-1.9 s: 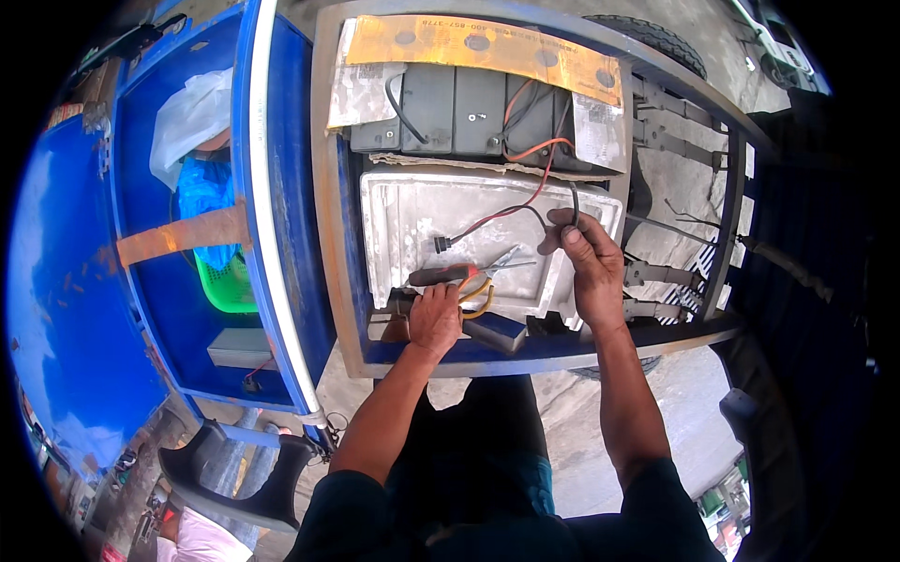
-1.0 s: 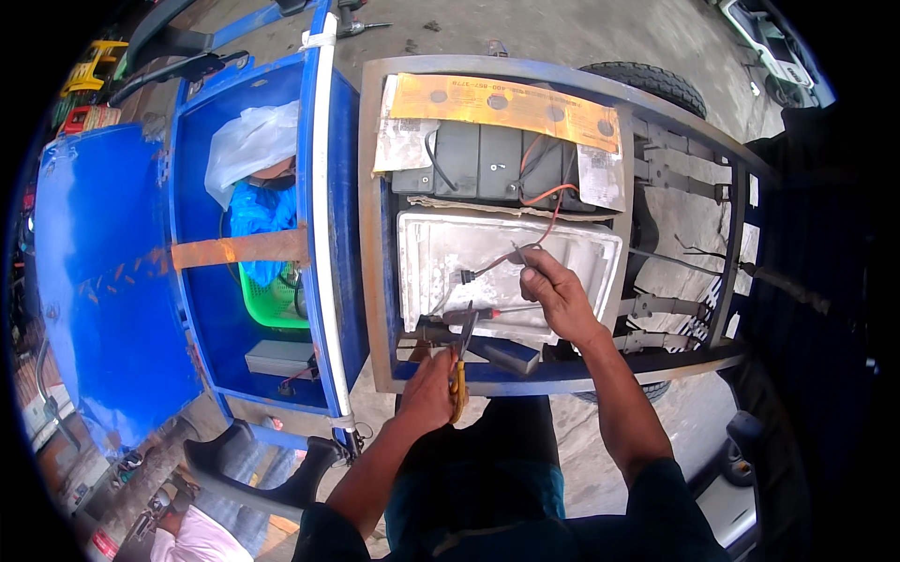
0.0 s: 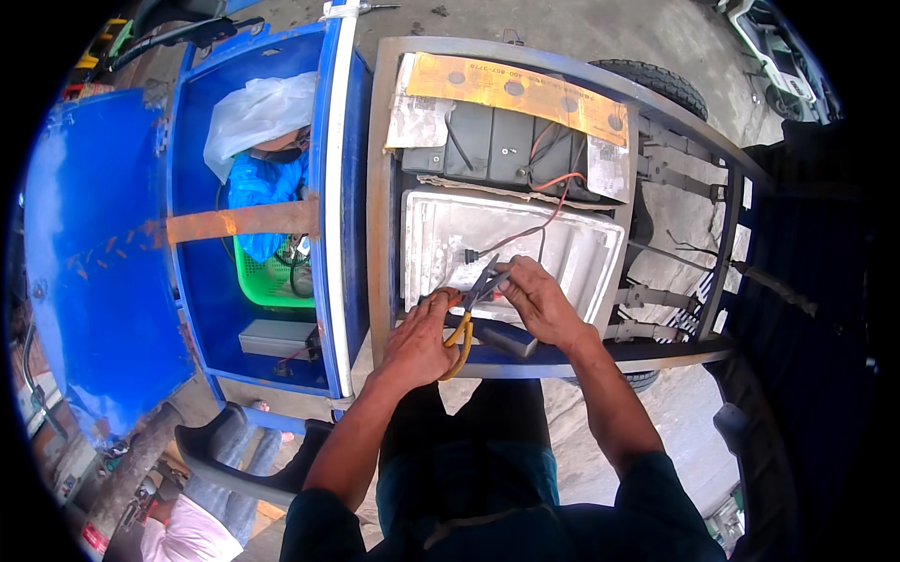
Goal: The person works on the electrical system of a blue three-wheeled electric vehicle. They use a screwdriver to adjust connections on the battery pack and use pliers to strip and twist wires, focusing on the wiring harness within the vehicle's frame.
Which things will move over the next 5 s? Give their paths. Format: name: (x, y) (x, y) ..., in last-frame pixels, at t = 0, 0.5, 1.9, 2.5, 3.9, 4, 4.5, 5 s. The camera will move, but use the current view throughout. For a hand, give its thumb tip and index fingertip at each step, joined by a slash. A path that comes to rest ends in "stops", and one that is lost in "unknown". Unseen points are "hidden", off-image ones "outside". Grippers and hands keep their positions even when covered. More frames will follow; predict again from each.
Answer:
yellow-handled scissors: (467, 312) (469, 308) (441, 305) (463, 270) (462, 275) (462, 274) (459, 257) (475, 282)
red and black wire lead with connector: (540, 232) (539, 230) (557, 224) (526, 219) (520, 227) (521, 224) (530, 219) (521, 225)
left hand: (449, 343)/(447, 292) (464, 343)/(459, 292) (437, 331)/(435, 287) (453, 303)/(450, 255) (447, 308)/(450, 261) (448, 311)/(451, 265) (440, 283)/(445, 238) (467, 322)/(470, 292)
right hand: (502, 284)/(499, 272) (498, 281)/(495, 278) (549, 244)/(548, 221) (497, 244)/(500, 233) (488, 251)/(495, 243) (489, 251)/(494, 241) (496, 246)/(491, 235) (506, 248)/(499, 253)

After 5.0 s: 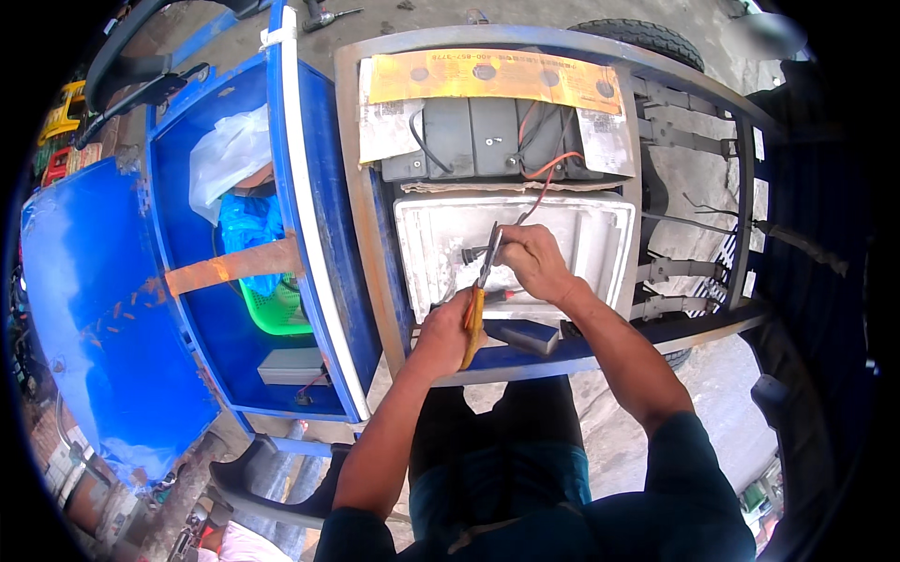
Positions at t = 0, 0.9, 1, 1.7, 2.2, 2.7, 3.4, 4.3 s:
yellow-handled scissors: (480, 289) (447, 297) (635, 237) (479, 330) (401, 283) hidden hidden hidden
red and black wire lead with connector: (519, 222) (532, 223) (534, 221) (538, 219) (541, 211) (535, 209) (532, 219) (540, 213)
left hand: (476, 332)/(476, 300) (476, 322)/(452, 275) (600, 283)/(594, 219) (484, 352)/(472, 336) (384, 279)/(393, 277) (387, 260)/(371, 227) (564, 255)/(561, 242) (548, 232)/(548, 229)
right hand: (505, 250)/(500, 256) (509, 245)/(515, 245) (512, 249)/(513, 243) (603, 236)/(596, 242) (604, 230)/(603, 227) (582, 236)/(580, 230) (573, 245)/(568, 241) (566, 227)/(557, 228)

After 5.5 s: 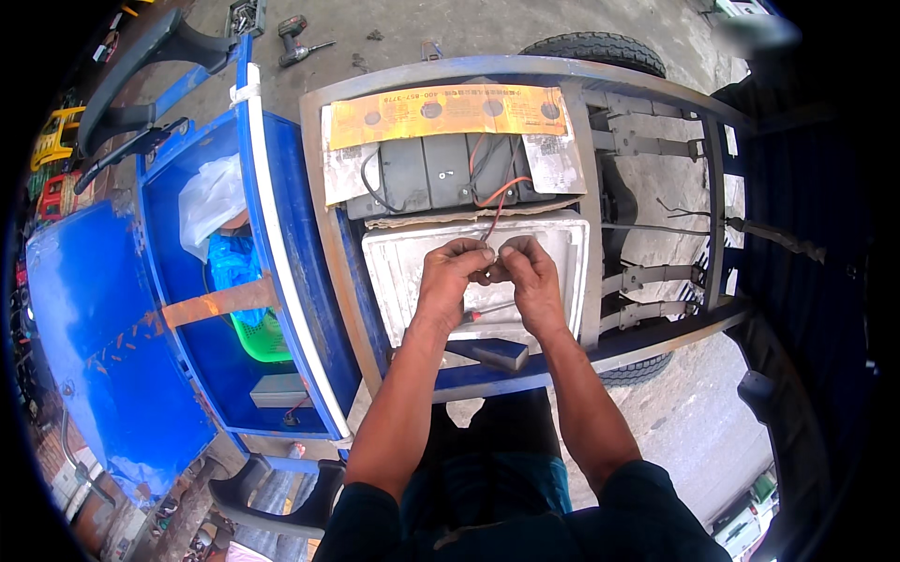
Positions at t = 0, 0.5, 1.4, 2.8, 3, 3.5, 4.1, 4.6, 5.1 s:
left hand: (490, 254)/(490, 252) (491, 256)/(494, 256) (485, 251)/(488, 251) (482, 260)/(485, 260) (482, 261)/(485, 262) (488, 273)/(491, 265) (491, 279)/(492, 272) stops
right hand: (507, 249)/(501, 254) (503, 248)/(496, 249) (502, 244)/(496, 246) (494, 269)/(500, 271) (499, 275)/(506, 262) (508, 263)/(501, 274) (505, 283)/(513, 275) (514, 276)/(498, 262) (513, 274)/(511, 284)

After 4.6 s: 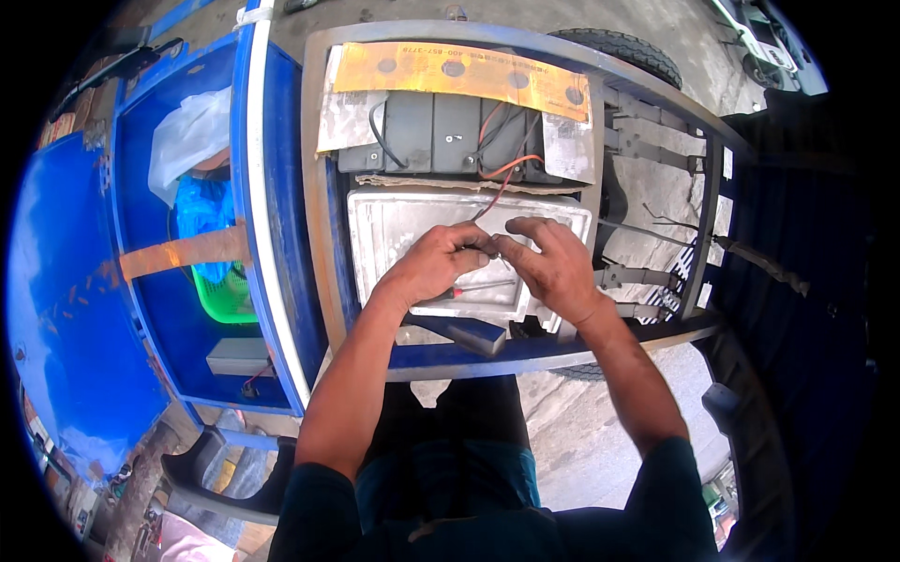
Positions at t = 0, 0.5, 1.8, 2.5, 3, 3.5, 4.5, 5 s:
left hand: (485, 259)/(489, 252) (483, 257)/(489, 248) (489, 256)/(492, 248) (482, 263)/(486, 257) (481, 271)/(485, 268) (478, 286)/(481, 281) (468, 284)/(475, 275) (480, 279)/(479, 272)
right hand: (517, 256)/(504, 238) (516, 253)/(508, 263) (504, 249)/(505, 251) (504, 258)/(504, 262) (505, 264)/(495, 240) (499, 280)/(502, 279) (504, 257)/(493, 274) (494, 275)/(490, 274)

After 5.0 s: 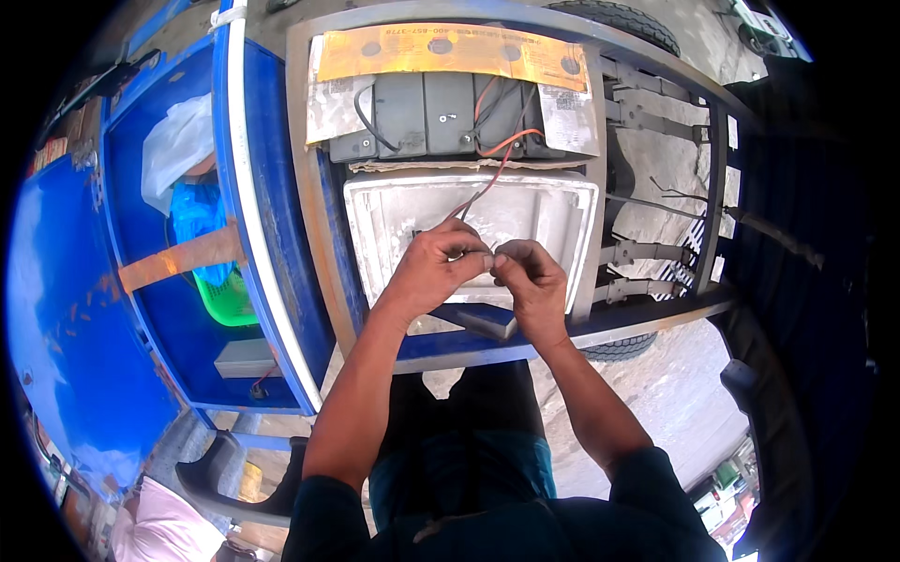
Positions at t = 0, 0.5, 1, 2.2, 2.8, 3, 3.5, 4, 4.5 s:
left hand: (485, 262)/(484, 255) (475, 249)/(477, 245) (465, 243)/(472, 240) (470, 257)/(487, 243) (466, 273)/(460, 266) (472, 276)/(476, 258) (463, 269)/(468, 279) (474, 263)/(473, 255) (475, 250)/(477, 247)

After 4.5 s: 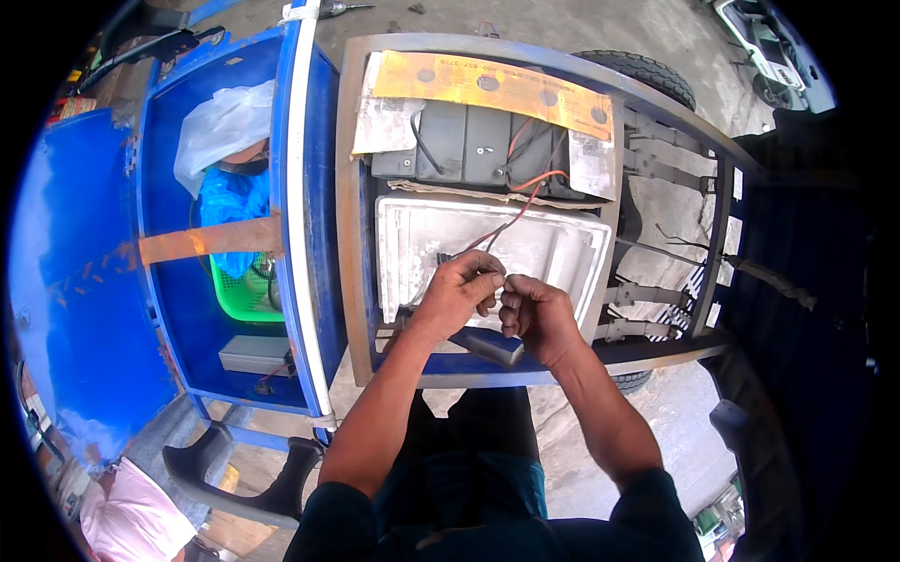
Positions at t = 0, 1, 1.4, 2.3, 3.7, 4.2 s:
small silver terminal screw: (480, 150) (480, 150) (482, 174) (490, 247) (483, 257) hidden
left hand: (500, 275)/(502, 272) (474, 262)/(477, 255) (472, 243)/(472, 238) (483, 256)/(485, 249) (477, 258)/(479, 253) (475, 264)/(477, 260)
right hand: (520, 276)/(507, 288) (512, 186)/(518, 178) (497, 157)/(495, 147) (495, 246)/(494, 240) (487, 265)/(485, 254) (488, 272)/(484, 241)

